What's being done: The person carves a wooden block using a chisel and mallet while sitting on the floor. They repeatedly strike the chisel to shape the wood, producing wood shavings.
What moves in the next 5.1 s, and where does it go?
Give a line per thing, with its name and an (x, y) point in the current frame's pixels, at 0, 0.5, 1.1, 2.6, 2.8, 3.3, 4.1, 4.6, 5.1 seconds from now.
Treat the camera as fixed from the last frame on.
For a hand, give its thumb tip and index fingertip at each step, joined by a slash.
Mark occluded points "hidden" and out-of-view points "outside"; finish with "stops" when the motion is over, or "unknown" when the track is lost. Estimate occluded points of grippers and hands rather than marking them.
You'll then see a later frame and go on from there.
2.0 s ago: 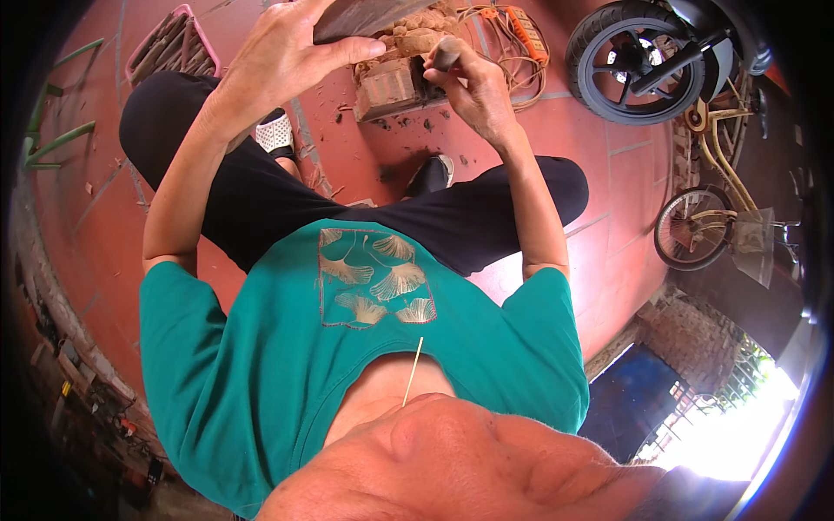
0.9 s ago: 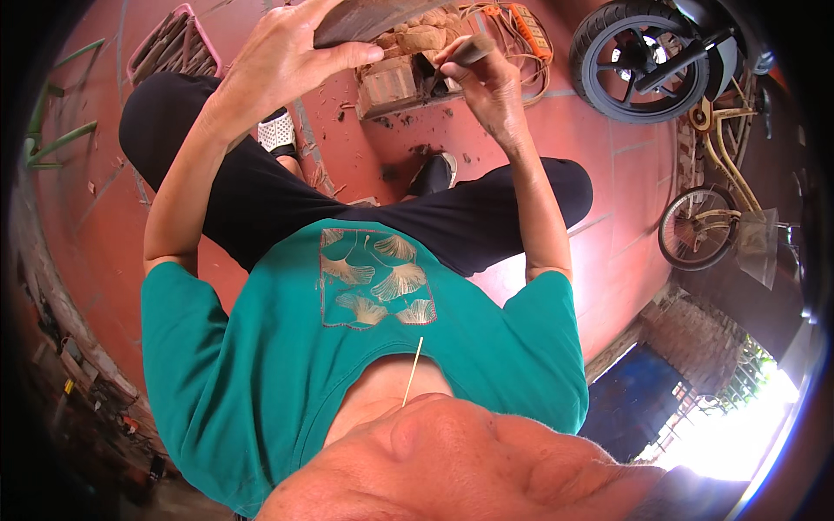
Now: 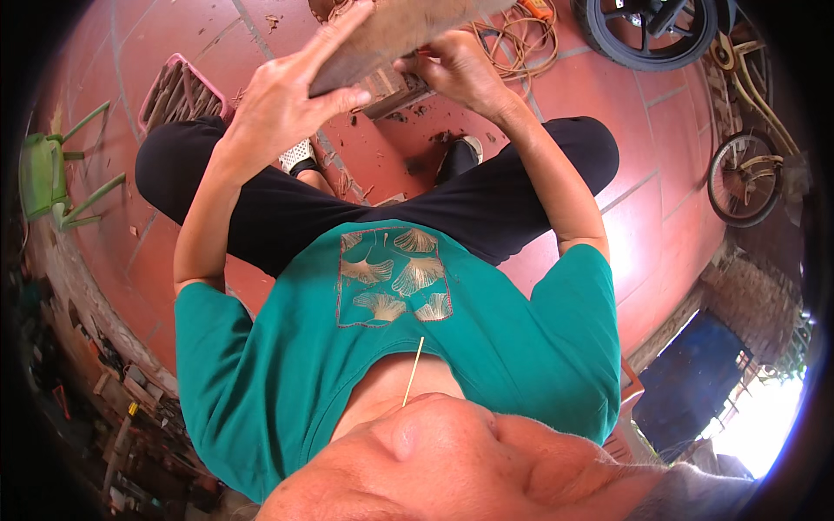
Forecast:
flat wooden mallet: (371, 42) (290, 40) (304, 40) (307, 61) (315, 60) (315, 56) (318, 45) stops
wooden-handled chisel: (410, 60) (408, 44) (410, 50) (473, 121) (478, 116) (477, 109) (446, 115) (459, 97) (454, 91)
left hand: (358, 97)/(355, 7) (324, 75)/outside (335, 73)/outside (342, 77)/outside (350, 77)/outside (346, 79)/outside (342, 76)/outside (339, 78)/outside (345, 77)/outside
right hand: (396, 67)/(401, 44) (405, 59)/(401, 44) (409, 67)/(418, 51) (455, 113)/(462, 108) (455, 114)/(460, 105) (451, 108)/(452, 99) (430, 115)/(431, 99) (447, 99)/(451, 85) (440, 92)/(442, 80)

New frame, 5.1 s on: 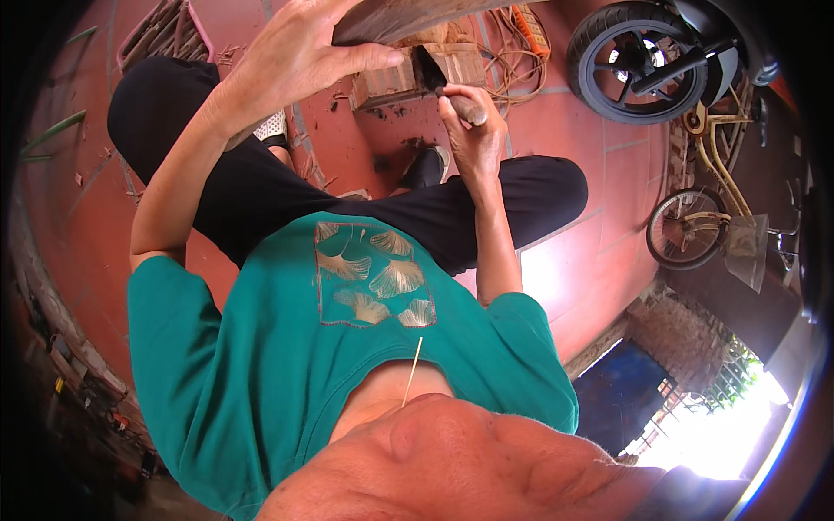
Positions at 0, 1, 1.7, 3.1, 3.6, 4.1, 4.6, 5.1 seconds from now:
flat wooden mallet: (384, 17) (382, 19) (381, 12) (430, 58) (387, 13) (422, 26) (434, 43) (418, 27)
wooden-handled chisel: (457, 103) (472, 105) (468, 120) (453, 84) (469, 75) (458, 61) (454, 73) (463, 66)
left hand: (394, 61)/outside (390, 58)/outside (387, 59)/outside (397, 91)/(451, 22) (403, 57)/outside (413, 79)/outside (398, 85)/(450, 15) (393, 72)/outside
right hand: (444, 100)/(449, 89) (457, 98)/(462, 95) (458, 110)/(462, 107) (429, 69)/(444, 62) (446, 69)/(455, 68) (437, 59)/(448, 56) (429, 61)/(445, 50) (440, 68)/(451, 65)

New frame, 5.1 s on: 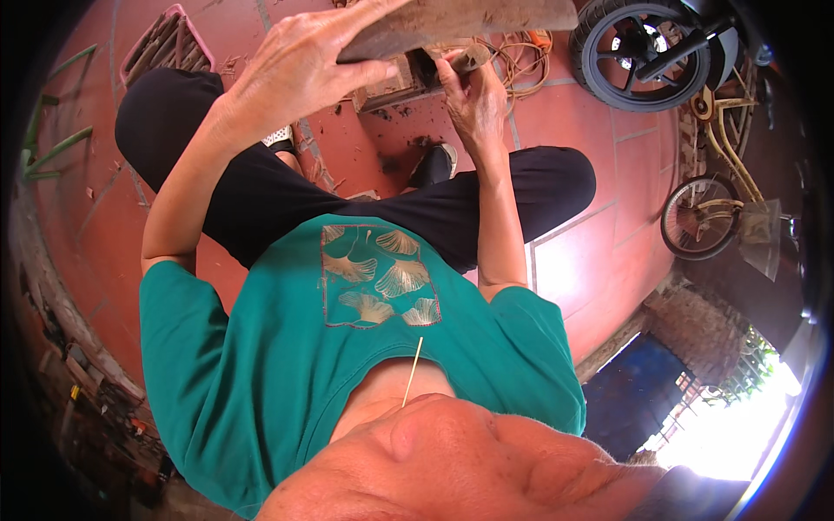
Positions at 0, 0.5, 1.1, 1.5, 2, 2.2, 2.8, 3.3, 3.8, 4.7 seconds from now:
flat wooden mallet: (407, 26) (394, 19) (389, 21) (395, 22) (390, 20) (394, 22) (388, 22) (398, 23) (380, 19) (375, 3)
wooden-handled chisel: (460, 63) (462, 80) (474, 85) (466, 85) (456, 115) (463, 119) (459, 127) (449, 105) (470, 117) (491, 84)
left hand: (386, 73)/outside (382, 61)/outside (376, 64)/outside (381, 64)/outside (377, 63)/outside (378, 66)/outside (375, 64)/outside (380, 67)/outside (373, 62)/outside (368, 41)/outside
right hand: (437, 66)/(449, 62) (440, 72)/(454, 73) (455, 81)/(465, 80) (442, 82)/(454, 77) (438, 115)/(447, 102) (440, 115)/(451, 101) (445, 134)/(447, 114) (432, 103)/(441, 93) (454, 118)/(461, 111) (480, 77)/(485, 72)

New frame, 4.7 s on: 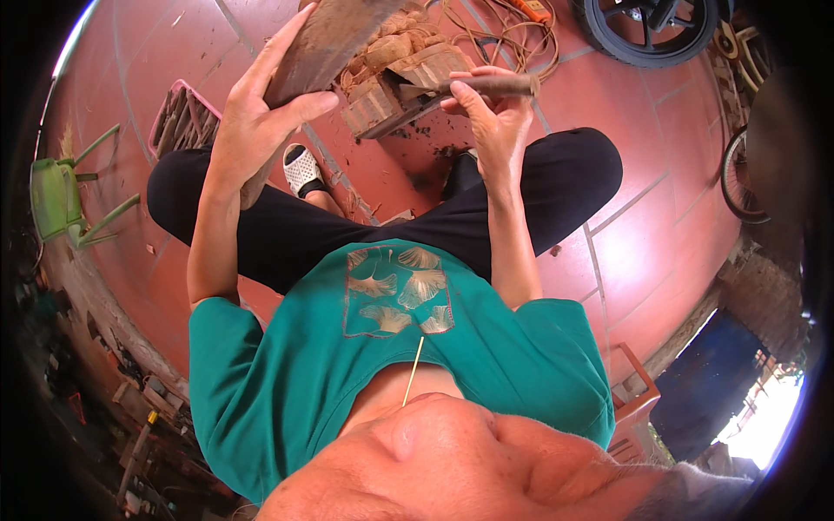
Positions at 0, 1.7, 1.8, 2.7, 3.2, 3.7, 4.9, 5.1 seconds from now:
flat wooden mallet: (313, 55) (438, 45) (436, 41) (438, 44) (406, 33) (414, 30) (423, 49) (416, 41)
wooden-handled chisel: (472, 86) (434, 68) (435, 68) (443, 77) (442, 76) (444, 74) (435, 77) (438, 88)
left hand: (321, 93)/(307, 17) (443, 79)/outside (451, 75)/outside (427, 87)/outside (439, 78)/outside (441, 77)/outside (399, 93)/(422, 13) (408, 74)/outside
right hand: (456, 83)/(462, 75) (410, 75)/(426, 68) (410, 75)/(426, 68) (419, 82)/(433, 74) (423, 82)/(435, 75) (424, 81)/(437, 73) (413, 79)/(429, 72) (416, 91)/(434, 83)

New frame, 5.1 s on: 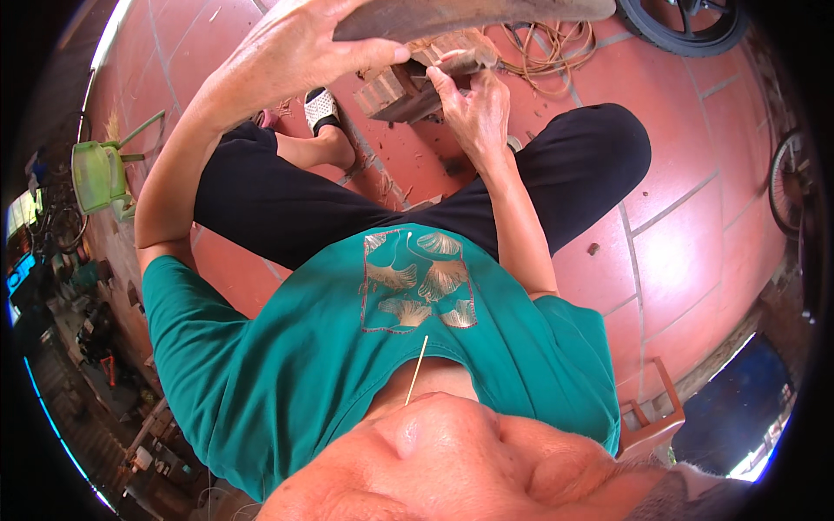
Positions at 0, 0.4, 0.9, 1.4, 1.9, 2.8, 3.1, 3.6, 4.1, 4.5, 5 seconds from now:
flat wooden mallet: (397, 17) (365, 4) (235, 57) (233, 63) (232, 57) (246, 20) (242, 11) (258, 19) outside outside outside
wooden-handled chisel: (451, 66) (456, 73) (498, 83) (459, 82) (443, 93) outside outside outside outside outside (420, 5)
left hand: (394, 49)/outside (358, 41)/outside outside outside outside outside outside outside outside outside outside
right hand: (429, 70)/(447, 62) (436, 78)/(450, 68) (473, 80)/(483, 72) (438, 81)/(442, 77) (431, 98)/(437, 86) outside outside outside outside (412, 6)/outside (395, 33)/(415, 14)

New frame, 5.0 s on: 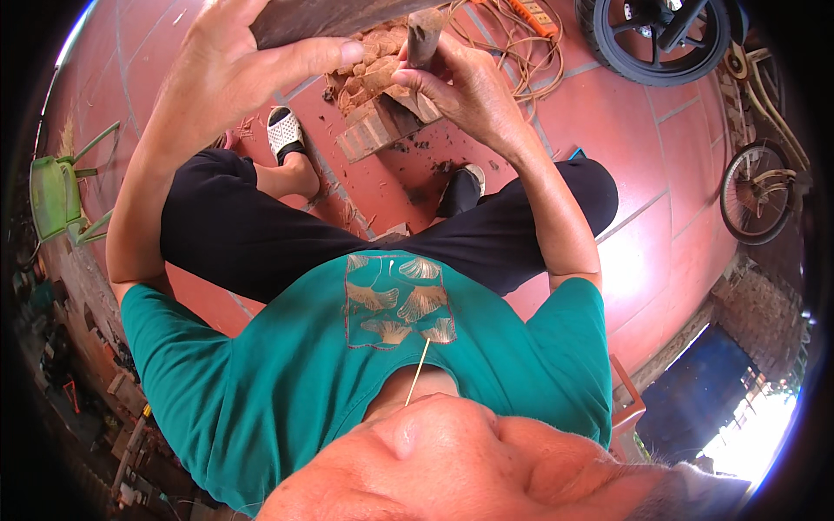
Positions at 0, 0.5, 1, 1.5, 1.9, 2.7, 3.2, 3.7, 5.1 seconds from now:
flat wooden mallet: (313, 17) (275, 19) (282, 26) (359, 36) (351, 42) (276, 28) (305, 16) (325, 1) (399, 20)
wooden-handled chisel: (418, 52) (406, 55) (399, 57) (408, 64) (406, 68) (488, 26) (455, 45) (455, 47) (431, 42)
left hand: (350, 55)/outside (388, 42)/outside (314, 71)/outside (340, 95)/outside (322, 97)/outside (324, 64)/outside (356, 59)/outside (378, 30)/outside (354, 54)/outside
right hand: (391, 82)/(411, 59) (384, 89)/(408, 64) (382, 90)/(402, 65) (389, 87)/(402, 63) (389, 93)/(408, 68) (470, 20)/(467, 15) (441, 39)/(439, 36) (435, 51)/(436, 43) (412, 60)/(423, 43)

